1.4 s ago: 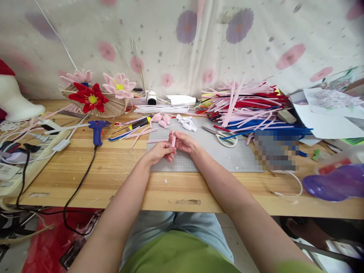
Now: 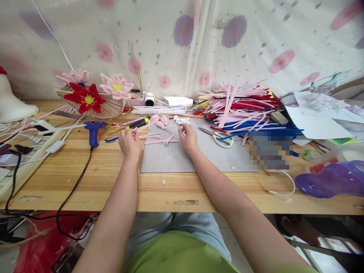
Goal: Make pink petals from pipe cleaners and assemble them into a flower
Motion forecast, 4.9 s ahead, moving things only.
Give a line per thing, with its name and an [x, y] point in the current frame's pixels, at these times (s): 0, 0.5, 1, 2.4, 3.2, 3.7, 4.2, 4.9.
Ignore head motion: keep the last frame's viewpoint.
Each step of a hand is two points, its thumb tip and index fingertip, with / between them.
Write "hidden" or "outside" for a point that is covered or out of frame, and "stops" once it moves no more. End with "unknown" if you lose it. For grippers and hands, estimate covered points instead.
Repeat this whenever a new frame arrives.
short pink pipe cleaner: [148, 135] [161, 131] [166, 133] [171, 137] [175, 140] [175, 138] stops
short pink pipe cleaner: hidden hidden hidden hidden hidden hidden [147, 135] [164, 132]
left hand: [140, 134]/[141, 134] [156, 136]/[157, 135] [170, 141]/[171, 142] [174, 145]/[174, 144] [177, 147]/[171, 140] [154, 139]/[151, 130] [145, 136]/[146, 136] [155, 135]/[157, 134]
right hand: [178, 130]/[176, 125] [168, 130]/[168, 134] [167, 130]/[169, 134] [171, 129]/[168, 131] [177, 131]/[180, 132] [177, 129]/[178, 132] [181, 127]/[181, 127] [176, 131]/[174, 138]

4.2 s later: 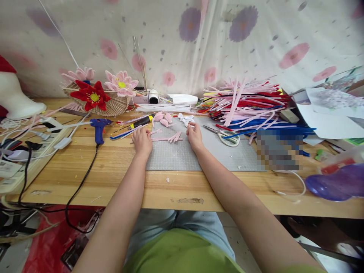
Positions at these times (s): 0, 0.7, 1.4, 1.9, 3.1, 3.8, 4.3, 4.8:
short pink pipe cleaner: [151, 133] [168, 130] [169, 128] [172, 133] [174, 135] [175, 136] [177, 137] [179, 134]
left hand: [149, 134]/[150, 134] [159, 133]/[161, 132] [162, 133]/[165, 133] [175, 140]/[177, 141] [177, 142]/[177, 144] [177, 142]/[177, 144] [180, 144]/[180, 146] [155, 134]/[154, 132]
right hand: [185, 125]/[185, 125] [180, 129]/[178, 136] [176, 128]/[176, 132] [174, 131]/[175, 135] [176, 125]/[168, 132] [175, 127]/[172, 131] [175, 128]/[175, 131] [181, 126]/[181, 123]

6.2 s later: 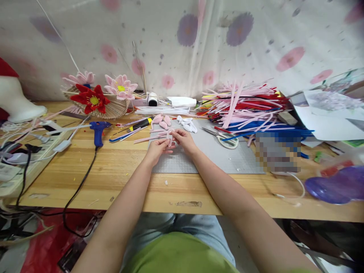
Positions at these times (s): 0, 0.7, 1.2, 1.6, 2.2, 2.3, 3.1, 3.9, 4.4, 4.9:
long pink pipe cleaner: [146, 140] [146, 140] [146, 140] [146, 140] [146, 140] [146, 140] [150, 133] [154, 133] [154, 132] [158, 133]
left hand: [173, 140]/[174, 140] [176, 144]/[175, 146] [176, 145]/[174, 146] [178, 146]/[176, 148] [178, 145]/[175, 147] [171, 139]/[170, 142] [143, 136]/[144, 135] [153, 139]/[152, 126] [156, 136]/[144, 128] [161, 132]/[159, 132]
right hand: [171, 132]/[170, 135] [168, 137]/[173, 141] [171, 133]/[169, 135] [172, 132]/[174, 134] [174, 129]/[178, 134] [173, 129]/[176, 133] [179, 137]/[176, 134] [168, 141]/[165, 141] [168, 135]/[169, 137] [166, 134]/[169, 136]

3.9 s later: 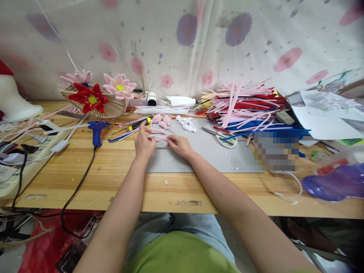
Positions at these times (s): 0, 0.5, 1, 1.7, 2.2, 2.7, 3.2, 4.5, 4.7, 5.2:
long pink pipe cleaner: [154, 132] [153, 131] [158, 133] [169, 127] [167, 127] [156, 133] [145, 138] [151, 154] [154, 151] [156, 134]
left hand: [153, 138]/[151, 125] [156, 135]/[144, 127] [161, 131]/[159, 132] [168, 138]/[163, 129] [170, 139]/[168, 139] [147, 127]/[149, 130] [136, 127]/[134, 131] [153, 137]/[154, 134] [153, 137]/[155, 133] [162, 142]/[164, 137]
right hand: [167, 141]/[164, 141] [167, 135]/[168, 137] [166, 133]/[168, 136] [169, 129]/[172, 132] [167, 128]/[170, 130] [168, 134]/[166, 133] [167, 136]/[168, 137] [183, 120]/[187, 117] [186, 120]/[191, 118] [174, 126]/[178, 125]

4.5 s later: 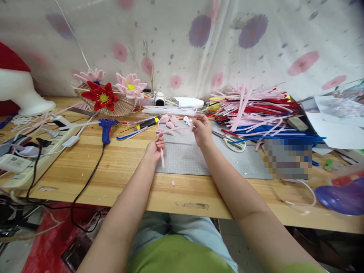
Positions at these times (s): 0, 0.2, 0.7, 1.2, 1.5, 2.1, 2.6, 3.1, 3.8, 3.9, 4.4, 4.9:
long pink pipe cleaner: [162, 153] [165, 151] [170, 134] [179, 129] [175, 131] [172, 134] [187, 129] [194, 127] [184, 127] [182, 126] [155, 125] [154, 127]
left hand: [160, 136]/[162, 134] [161, 136]/[163, 133] [170, 141]/[172, 137] [174, 143]/[177, 139] [174, 142]/[177, 140] [173, 138]/[174, 141] [176, 140]/[178, 139] [176, 140]/[179, 141] [177, 143]/[179, 141] [177, 140]/[180, 142] [164, 129]/[171, 133] [171, 133]/[171, 133]
right hand: [193, 121]/[196, 118] [195, 121]/[200, 120] [183, 126]/[187, 125] [181, 132]/[182, 131] [177, 138]/[174, 135] [176, 131]/[172, 136] [180, 125]/[179, 126] [198, 118]/[193, 121] [185, 118]/[182, 121] [182, 122]/[181, 119] [168, 142]/[169, 139] [167, 141]/[172, 142]

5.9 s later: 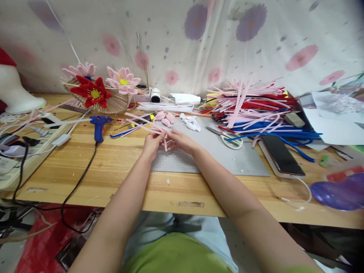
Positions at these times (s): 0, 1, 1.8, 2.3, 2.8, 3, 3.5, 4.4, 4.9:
long pink pipe cleaner: [146, 124] [140, 129] [146, 117] [129, 111] [141, 110] [161, 116] [174, 120] [175, 129] [177, 125]
left hand: [168, 132]/[165, 133] [155, 127]/[153, 132] [160, 128]/[159, 130] [149, 122]/[145, 128] [151, 127]/[149, 130] [159, 129]/[159, 131] [173, 136]/[170, 138] [174, 138]/[173, 138] [175, 135]/[174, 135]
right hand: [166, 133]/[167, 136] [166, 137]/[170, 144] [159, 137]/[160, 145] [160, 140]/[162, 139] [164, 137]/[166, 138] [170, 142]/[170, 141] [178, 131]/[178, 131] [175, 133]/[175, 134] [177, 128]/[176, 136]

